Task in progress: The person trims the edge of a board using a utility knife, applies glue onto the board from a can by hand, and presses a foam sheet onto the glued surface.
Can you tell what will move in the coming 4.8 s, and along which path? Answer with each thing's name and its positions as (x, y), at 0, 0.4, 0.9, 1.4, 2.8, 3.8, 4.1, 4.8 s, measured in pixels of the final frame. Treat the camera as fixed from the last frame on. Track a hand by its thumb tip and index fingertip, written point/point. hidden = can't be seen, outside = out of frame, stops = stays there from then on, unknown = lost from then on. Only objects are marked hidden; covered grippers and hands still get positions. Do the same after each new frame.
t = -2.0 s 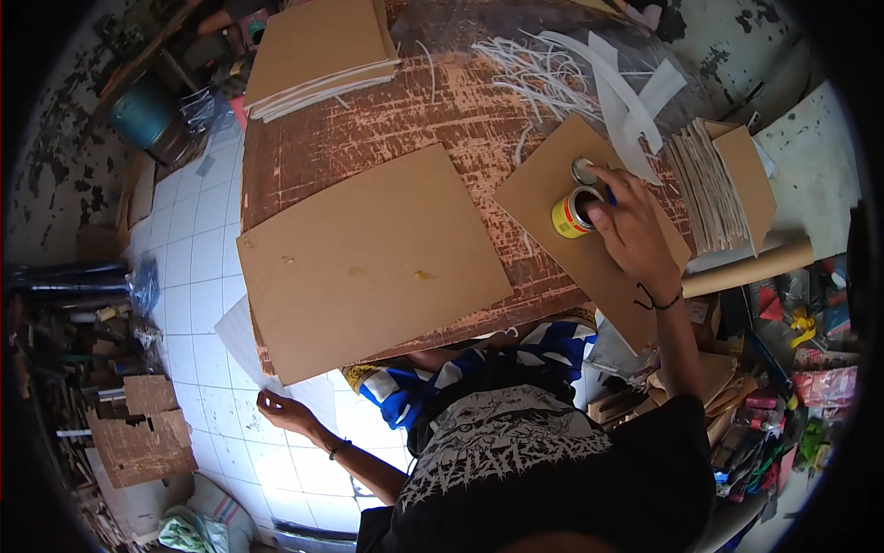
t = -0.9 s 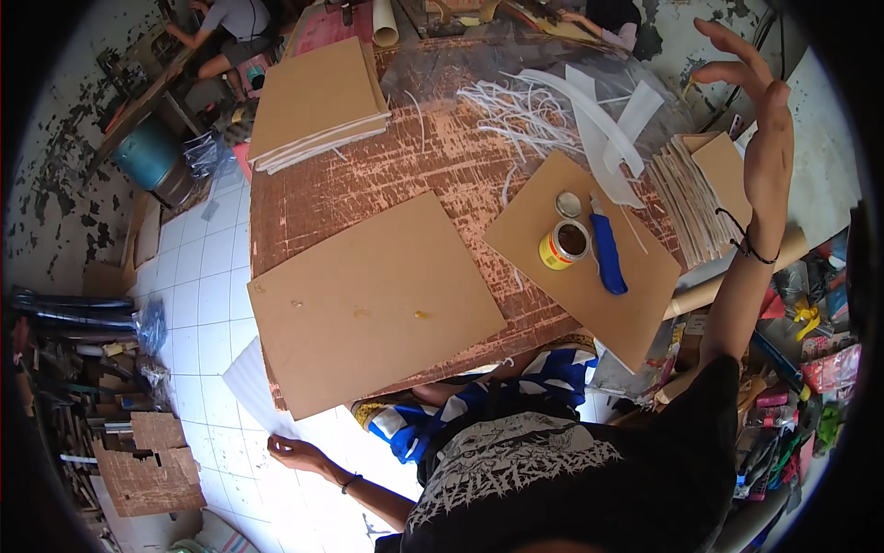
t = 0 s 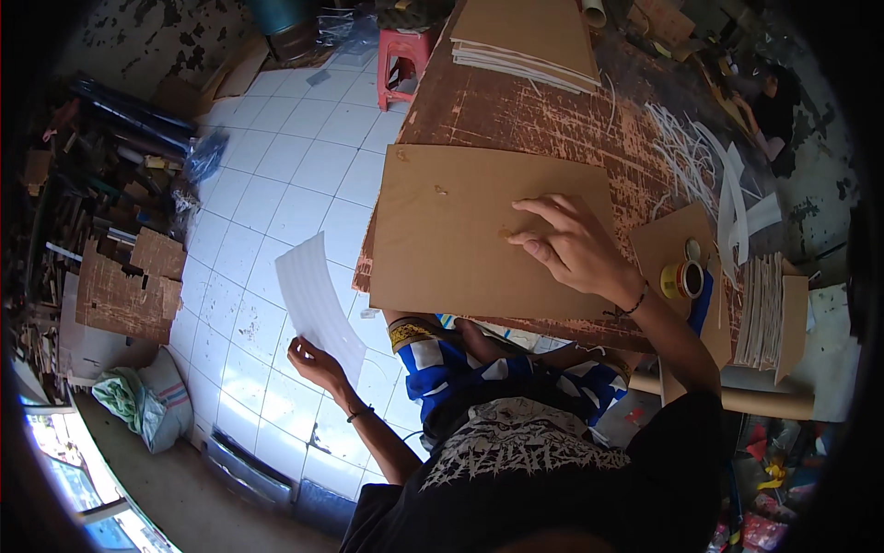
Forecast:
white foam sheet: (318, 304) (314, 273) (338, 288) (332, 280) (289, 266) (504, 231) stops
left hand: (300, 338)/(299, 339) (311, 315)/(312, 314) (320, 324)/(318, 322) (320, 317)/(319, 316) (280, 319)/(277, 316) (486, 326)/(491, 313) (393, 227)/(365, 199) (409, 215)/(378, 181)
right hand: (526, 246)/(523, 242) (480, 185)/(469, 185) (453, 193)/(458, 188) (417, 164)/(413, 154) (590, 256)/(582, 239) (609, 240)/(628, 192) (609, 250)/(633, 209) (594, 269)/(628, 227)

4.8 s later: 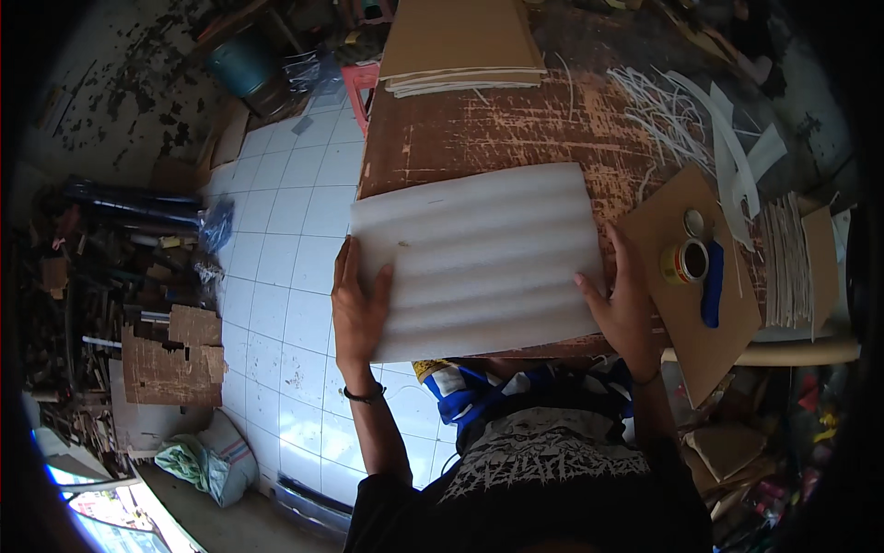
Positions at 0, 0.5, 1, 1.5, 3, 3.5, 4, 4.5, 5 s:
white foam sheet: (478, 263) (474, 259) (469, 266) (487, 255) (475, 267) (496, 256) (497, 254) (493, 254) (475, 259)
left hand: (386, 267)/(352, 241) (385, 267)/(349, 240) (404, 267)/(373, 229) (410, 272)/(386, 231) (472, 359)/(473, 337) (497, 360)/(494, 330) (508, 354)/(511, 326) (515, 349)/(516, 326) (523, 348)/(524, 321)
right hand: (583, 275)/(611, 222) (517, 252)/(533, 190) (481, 272)/(479, 216) (382, 234)/(363, 196) (494, 251)/(485, 210) (609, 308)/(620, 269) (600, 315)/(615, 268) (603, 315)/(622, 265) (597, 330)/(617, 272)

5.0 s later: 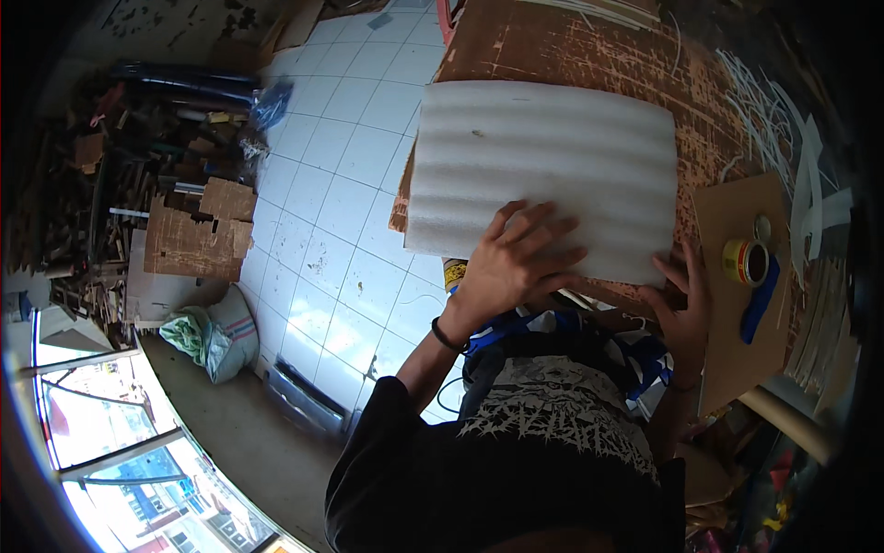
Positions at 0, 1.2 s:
left hand: (568, 281)/(578, 252) (418, 254)/(419, 238)

